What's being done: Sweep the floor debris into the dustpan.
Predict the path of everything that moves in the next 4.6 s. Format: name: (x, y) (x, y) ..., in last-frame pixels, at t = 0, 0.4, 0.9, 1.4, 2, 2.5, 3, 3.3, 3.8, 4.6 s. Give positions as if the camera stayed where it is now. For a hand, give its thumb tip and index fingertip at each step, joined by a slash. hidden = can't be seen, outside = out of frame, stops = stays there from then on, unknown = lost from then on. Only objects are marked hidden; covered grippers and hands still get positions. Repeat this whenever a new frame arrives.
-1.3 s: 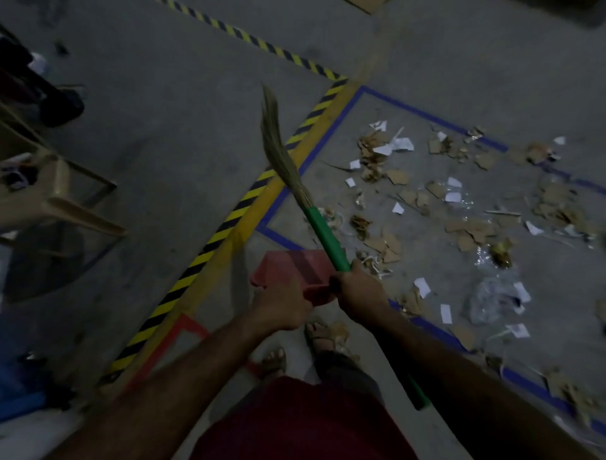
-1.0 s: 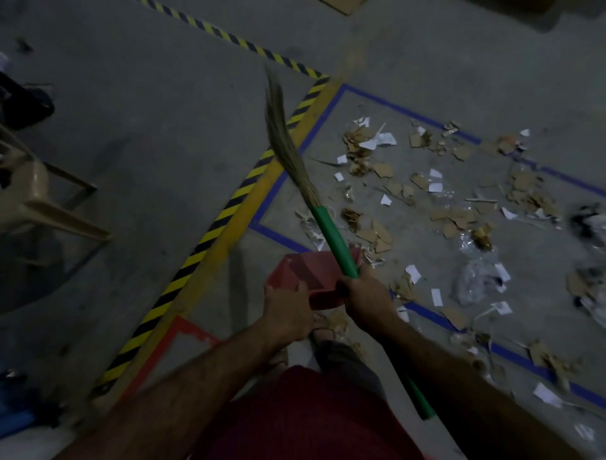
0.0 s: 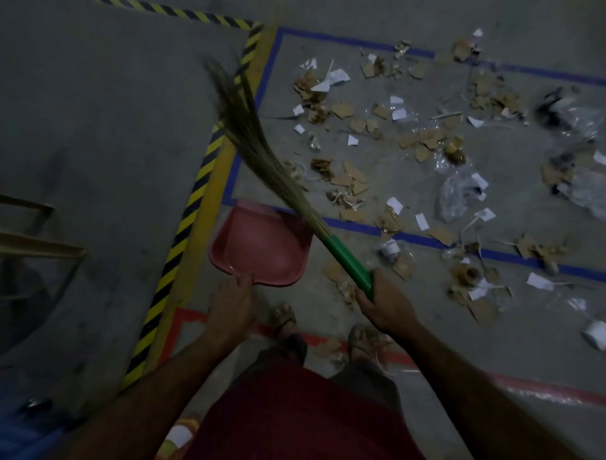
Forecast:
red plastic dustpan: (260, 246) (300, 270) (309, 293) (304, 303) (313, 266) (298, 278) (302, 311) (327, 319) (349, 324) (283, 290)
grass broom with green handle: (341, 254) (414, 313) (398, 322) (398, 340) (431, 307) (391, 360) (406, 388) (446, 355) (460, 450) (394, 353)
cardboard, paper and plastic scraps: (421, 152) (421, 152) (421, 152) (407, 240) (414, 224) (402, 231) (415, 244) (439, 270) (463, 276) (401, 232)
left hand: (243, 300)/(246, 278) (285, 319)/(284, 309) (298, 337)/(295, 328) (292, 340)/(289, 328) (301, 298)/(301, 290) (283, 310)/(281, 300) (277, 352)/(282, 341) (306, 353)/(309, 339) (330, 363)/(329, 345) (262, 332)/(266, 315)
right hand: (355, 286)/(365, 279) (408, 322)/(417, 303) (402, 344)/(399, 316) (404, 357)/(399, 341) (424, 307)/(433, 291) (403, 394)/(401, 368) (417, 409)/(424, 413) (442, 364)/(449, 351) outside/(464, 452) (396, 376)/(399, 354)

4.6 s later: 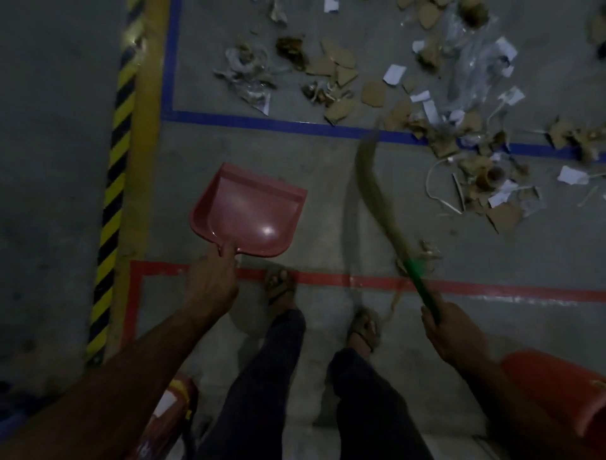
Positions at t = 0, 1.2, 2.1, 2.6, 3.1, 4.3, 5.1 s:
red plastic dustpan: (249, 212) (330, 118) (201, 24) (225, 45) (279, 11) outside outside
grass broom with green handle: (419, 280) (437, 196) (301, 110) (334, 117) (455, 64) (370, 59) outside
cardboard, paper and plastic scraps: (426, 95) (478, 63) outside outside outside outside outside
left hand: (225, 276)/(228, 251) (301, 161)/(304, 147) (182, 73)/(184, 61) (205, 78)/(207, 73) (259, 52)/(262, 40) (223, 17)/(224, 9) outside
right hand: (423, 310)/(426, 281) (427, 204)/(445, 181) (302, 140)/(311, 107) (327, 125)/(342, 114) (444, 67)/(468, 54) (362, 66)/(374, 61) outside

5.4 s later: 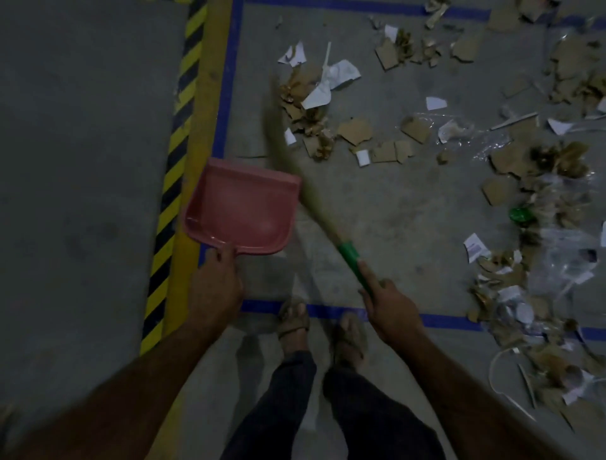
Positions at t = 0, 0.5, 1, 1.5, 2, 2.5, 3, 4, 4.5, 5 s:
red plastic dustpan: (243, 209) (231, 189) (317, 132) (332, 104) (208, 99) (257, 83) (239, 58) (235, 36) (302, 2) outside
grass broom with green handle: (355, 264) (322, 205) (460, 219) (513, 196) (337, 176) (420, 193) (446, 156) (346, 103) (446, 109) (454, 85)
cardboard, paper and plastic scraps: (511, 180) (508, 148) (533, 138) (579, 121) (536, 95) (512, 111) (503, 72) (496, 50) (537, 55) (545, 18)
left hand: (226, 267)/(229, 257) (224, 236)/(218, 224) (298, 179)/(299, 159) (314, 151)/(315, 134) (200, 151)/(197, 136) (235, 128)/(238, 109) (213, 104)/(219, 89) (219, 72)/(218, 66) (280, 34)/(280, 30) (276, 14)/(275, 12)
right hand: (361, 288)/(365, 255) (322, 218)/(326, 196) (452, 221)/(464, 211) (507, 202)/(521, 193) (337, 192)/(329, 163) (413, 201)/(430, 187) (435, 166)/(456, 156) (339, 104)/(354, 98) (439, 104)/(451, 101) (442, 96)/(462, 88)

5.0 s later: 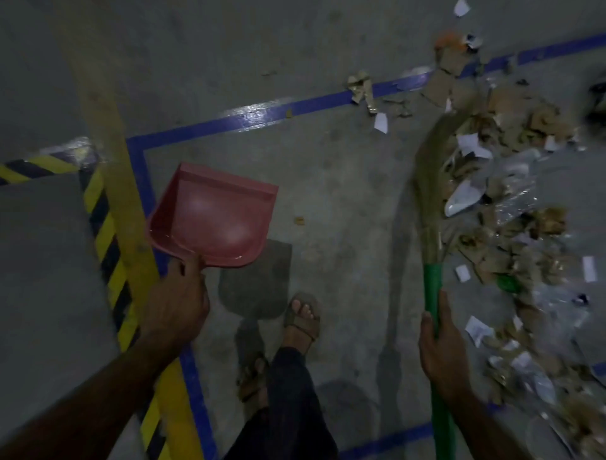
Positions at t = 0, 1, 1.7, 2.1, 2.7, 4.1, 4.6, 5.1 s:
red plastic dustpan: (214, 217) (238, 235) (91, 159) (66, 88) (214, 71) outside outside outside
grass broom with green handle: (433, 289) (448, 305) (254, 210) (203, 153) (408, 195) (313, 24) (419, 98) (518, 85)
cardboard, paper and plastic scraps: (516, 218) (514, 220) (480, 142) (453, 109) (502, 136) (520, 19) (540, 71) outside
left hand: (200, 283)/(195, 264) (223, 299)/(221, 275) (78, 230)/(76, 206) (39, 160)/(45, 125) (178, 118)/(186, 102) outside outside outside
right hand: (426, 313)/(443, 290) (441, 317)/(458, 299) (263, 238)/(260, 207) (202, 173)/(202, 143) (392, 196)/(412, 188) (312, 34)/(324, 28) (415, 90)/(432, 96) (508, 82)/(520, 89)

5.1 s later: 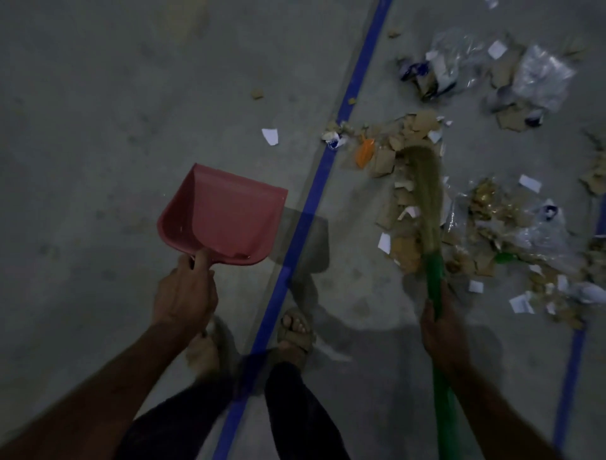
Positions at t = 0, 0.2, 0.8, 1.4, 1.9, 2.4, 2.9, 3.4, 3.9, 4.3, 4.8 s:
red plastic dustpan: (223, 216) (220, 193) (67, 155) (137, 96) (226, 70) (243, 22) outside outside outside outside outside
grass broom with green handle: (436, 289) (420, 279) (205, 200) (271, 190) (366, 196) (382, 177) (311, 109) outside outside (355, 20) (413, 85)
cardboard, paper and plastic scraps: (464, 204) (454, 193) (385, 130) (410, 130) (448, 135) (458, 93) (420, 27) outside outside (464, 9) (514, 46)
left hand: (207, 278)/(204, 262) (200, 258)/(198, 241) (35, 220)/(40, 202) (103, 143)/(107, 126) (191, 105)/(197, 92) (208, 57)/(213, 47) outside outside outside outside outside
right hand: (431, 301)/(437, 284) (414, 308)/(424, 279) (209, 219)/(210, 190) (263, 193)/(280, 184) (356, 195)/(373, 193) (367, 188)/(389, 188) (292, 113)/(320, 120) (213, 10)/outside outside (354, 13)/(367, 21) (414, 75)/(426, 88)

